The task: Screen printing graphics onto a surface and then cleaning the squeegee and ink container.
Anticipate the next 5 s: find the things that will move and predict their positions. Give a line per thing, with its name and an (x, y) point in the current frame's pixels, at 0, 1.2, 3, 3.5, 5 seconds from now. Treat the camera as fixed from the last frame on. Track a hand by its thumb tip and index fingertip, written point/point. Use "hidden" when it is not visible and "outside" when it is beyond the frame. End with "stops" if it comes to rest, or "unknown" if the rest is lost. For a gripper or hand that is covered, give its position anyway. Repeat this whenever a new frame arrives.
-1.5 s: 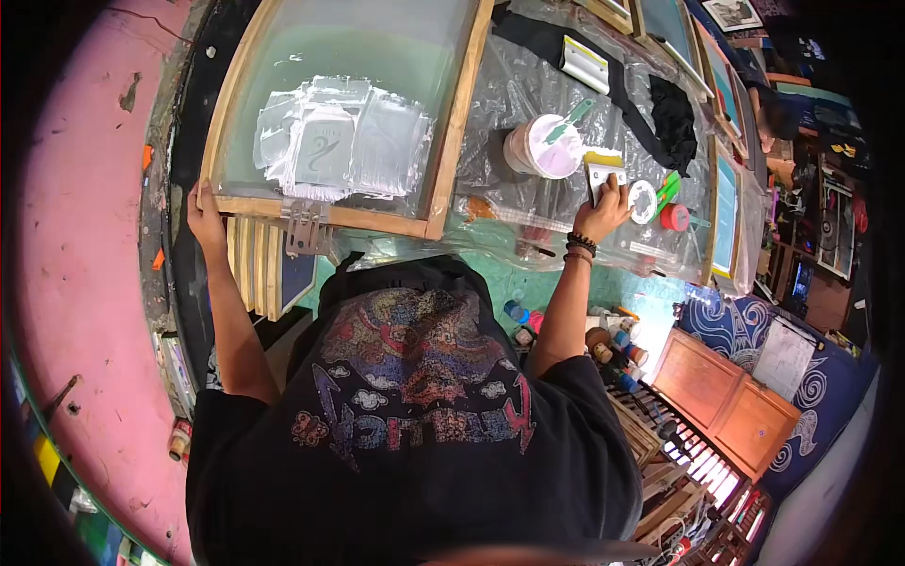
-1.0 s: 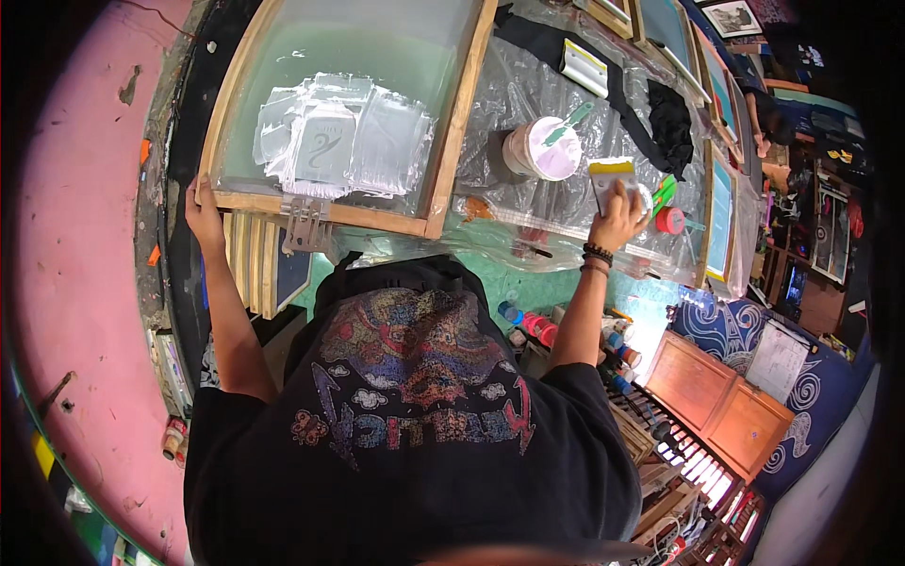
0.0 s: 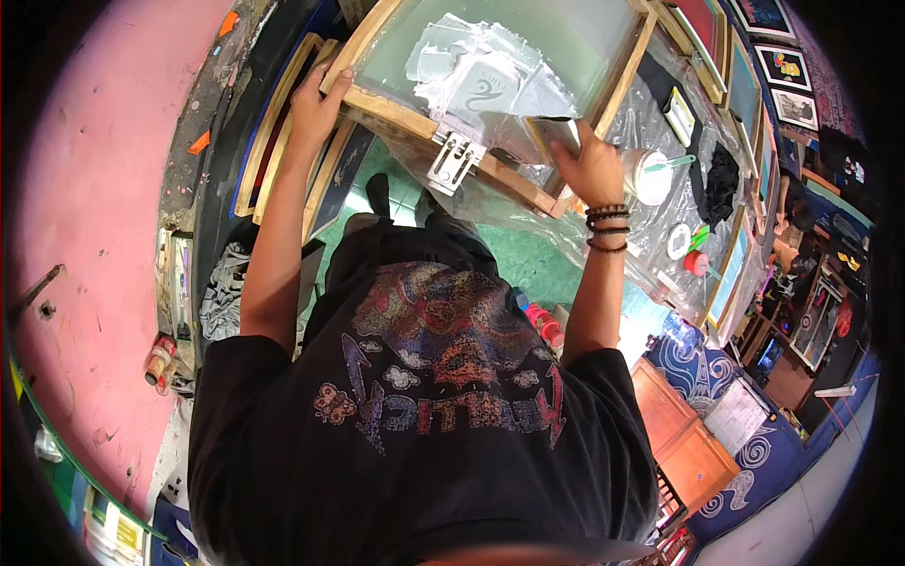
metal squeegee with yellow blade: (553, 137) (553, 75) (524, 166) (588, 167) (650, 221)
left hand: (348, 72)/(336, 61) (352, 72)/(339, 63) (354, 69)/(334, 58) (349, 69)/(333, 60) (325, 74)/(304, 73)
right hand: (558, 144)/(574, 130) (568, 89)/(563, 69) (542, 173)/(532, 154) (599, 188)/(606, 174) (644, 221)/(650, 228)

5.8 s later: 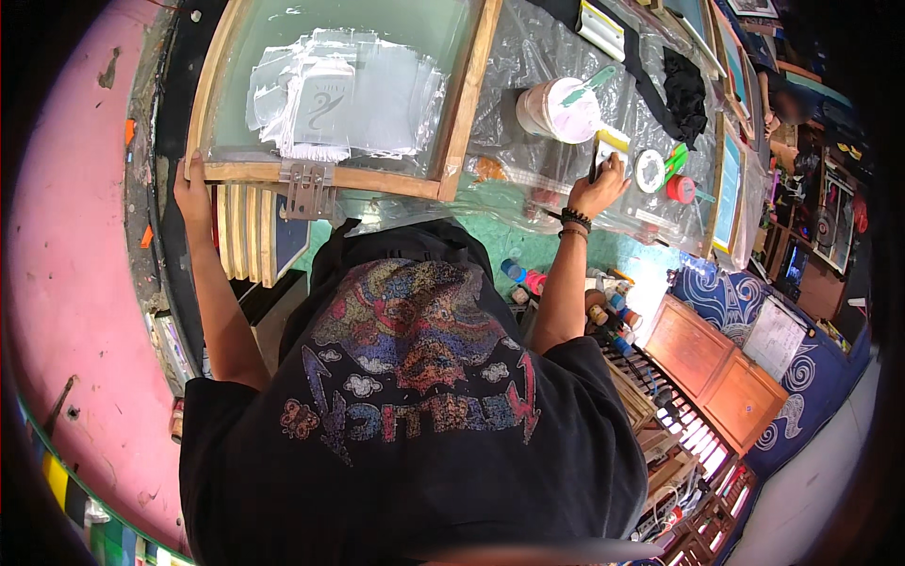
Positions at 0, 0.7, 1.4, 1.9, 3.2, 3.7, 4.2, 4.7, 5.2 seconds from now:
metal squeegee with yellow blade: (608, 153) (522, 91) (391, 16) (351, 13) (365, 35) (415, 22) (586, 136) (610, 165) (598, 156)
left hand: (196, 154)/(189, 156) (207, 144)/(205, 142) (209, 150)/(206, 140) (210, 149)/(208, 138) (210, 149)/(207, 142) (214, 148)/(209, 138) (204, 157)/(205, 149) (198, 156)/(200, 148) (194, 158)/(201, 151)
right hand: (598, 174)/(602, 163) (530, 106)/(551, 87) (378, 9)/outside (353, 13)/outside (352, 34)/(363, 16) (428, 13)/(420, 1) (594, 154)/(612, 146) (605, 164)/(618, 168) (585, 156)/(606, 153)

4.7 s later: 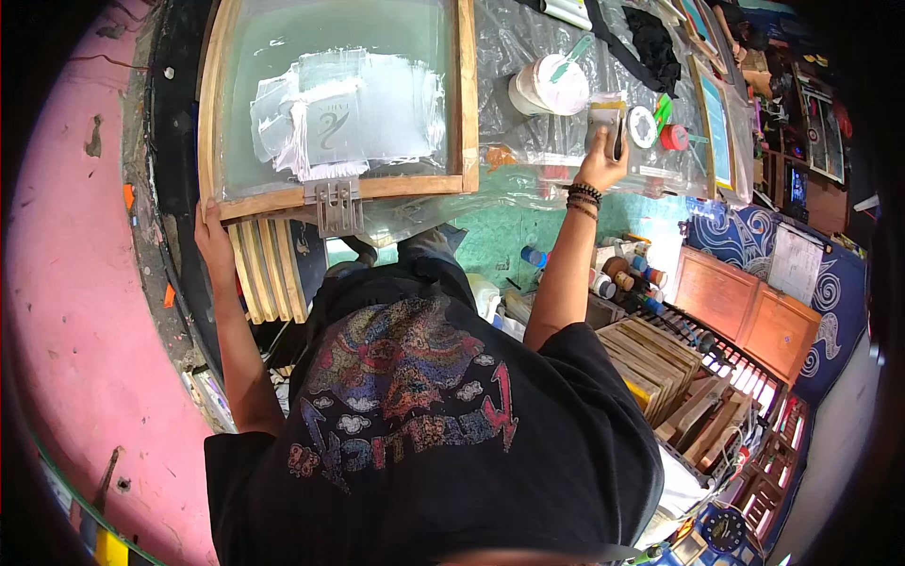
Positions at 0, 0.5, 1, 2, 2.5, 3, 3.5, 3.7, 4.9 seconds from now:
metal squeegee with yellow blade: (608, 127) (595, 122) (593, 127) (325, 51) (365, 23) (414, 41) (406, 52) (399, 51) (306, 67)
left hand: (210, 200)/(208, 194) (206, 203)/(210, 196) (207, 203)/(207, 197) (222, 186)/(217, 183) (225, 186)/(217, 185) (221, 191)/(215, 186) (222, 189)/(212, 185) (224, 188)/(212, 185) (231, 180)/(219, 173)
right hand: (604, 127)/(616, 129) (584, 124)/(601, 118) (588, 134)/(600, 122) (312, 41)/(304, 15) (346, 14)/(349, 6) (398, 24)/outside (388, 13)/outside (374, 13)/outside (273, 52)/(278, 27)

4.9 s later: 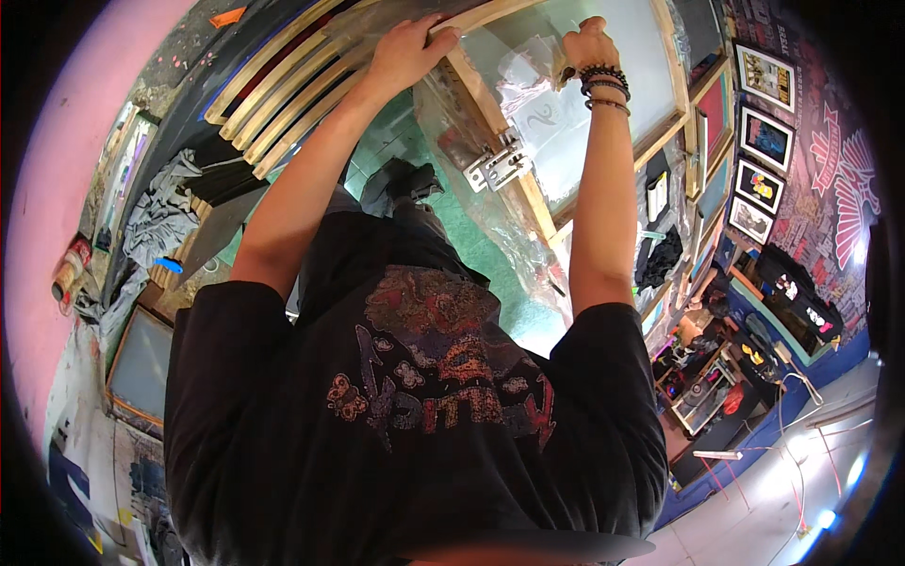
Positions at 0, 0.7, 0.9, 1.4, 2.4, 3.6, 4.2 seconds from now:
metal squeegee with yellow blade: (561, 61) (565, 57) (560, 58) (551, 68) (582, 84) (627, 277) (605, 261)
left hand: (457, 37)/(440, 14) (455, 30)/(437, 16) (457, 30)/(439, 17) (459, 30)/(443, 18) (454, 36)/(436, 15) (421, 19)/(410, 13) (413, 13)/(405, 12)
right hand: (573, 33)/(590, 27) (567, 54)/(581, 47) (557, 54)/(572, 45) (549, 58)/(561, 58) (610, 90)/(593, 82) (621, 281)/(623, 293) (592, 271)/(603, 270)

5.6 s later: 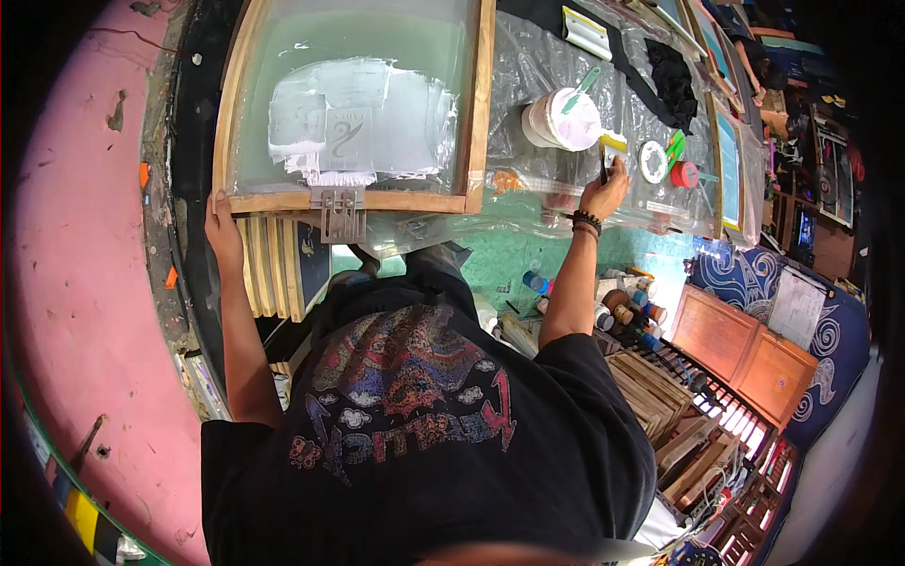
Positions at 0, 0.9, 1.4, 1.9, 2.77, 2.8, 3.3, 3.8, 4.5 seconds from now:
metal squeegee with yellow blade: (609, 156) (632, 149) (628, 146) (625, 154) (414, 153) (391, 149) (275, 144) (280, 156) (310, 131)
left hand: (219, 193)/(226, 187) (220, 192)/(227, 185) (219, 193)/(224, 186) (221, 191)/(221, 186) (231, 187)/(228, 181) (231, 189)/(229, 182) (236, 183)/(230, 173) stops
right hand: (606, 176)/(617, 157) (643, 158)/(653, 149) (638, 154)/(647, 145) (632, 156)/(639, 141) (430, 138)/(439, 111) (400, 134)/(410, 106) (274, 140)/(271, 118) (297, 171)/(279, 155) (311, 123)/(309, 109)

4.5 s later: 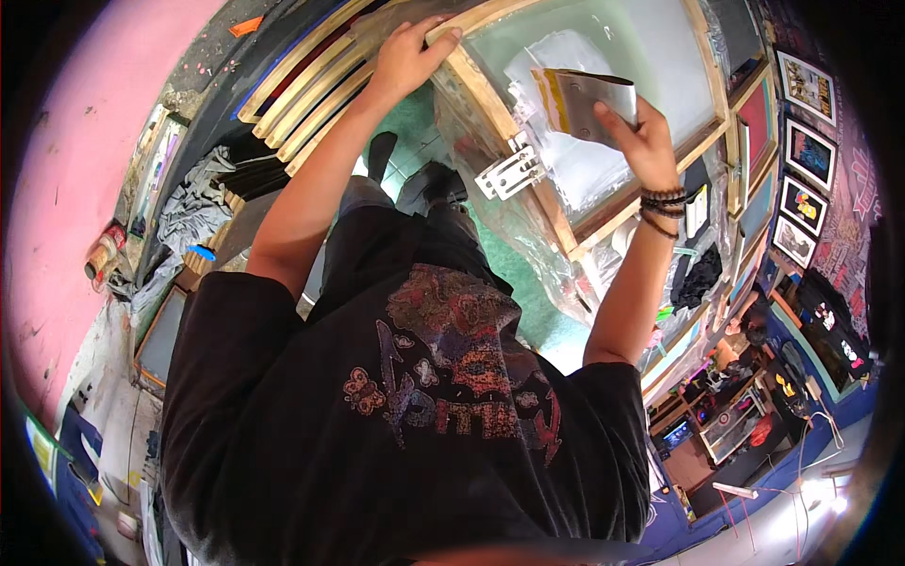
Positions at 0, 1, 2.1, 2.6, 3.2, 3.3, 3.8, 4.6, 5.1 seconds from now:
metal squeegee with yellow blade: (584, 105) (563, 113) (553, 108) (576, 111) (570, 59) (559, 53) (549, 73) (552, 101) (614, 109)
left hand: (465, 35)/(450, 16) (430, 23)/(417, 20) (430, 26)/(421, 22) (438, 22)/(428, 20) (444, 19)/(434, 13) stops
right hand: (600, 108)/(601, 93) (586, 107)/(564, 106) (575, 107)/(548, 102) (603, 101)/(573, 97) (587, 64)/(573, 42) (583, 57)/(570, 32) (582, 71)/(571, 62) (594, 108)/(568, 91) (639, 108)/(621, 94)

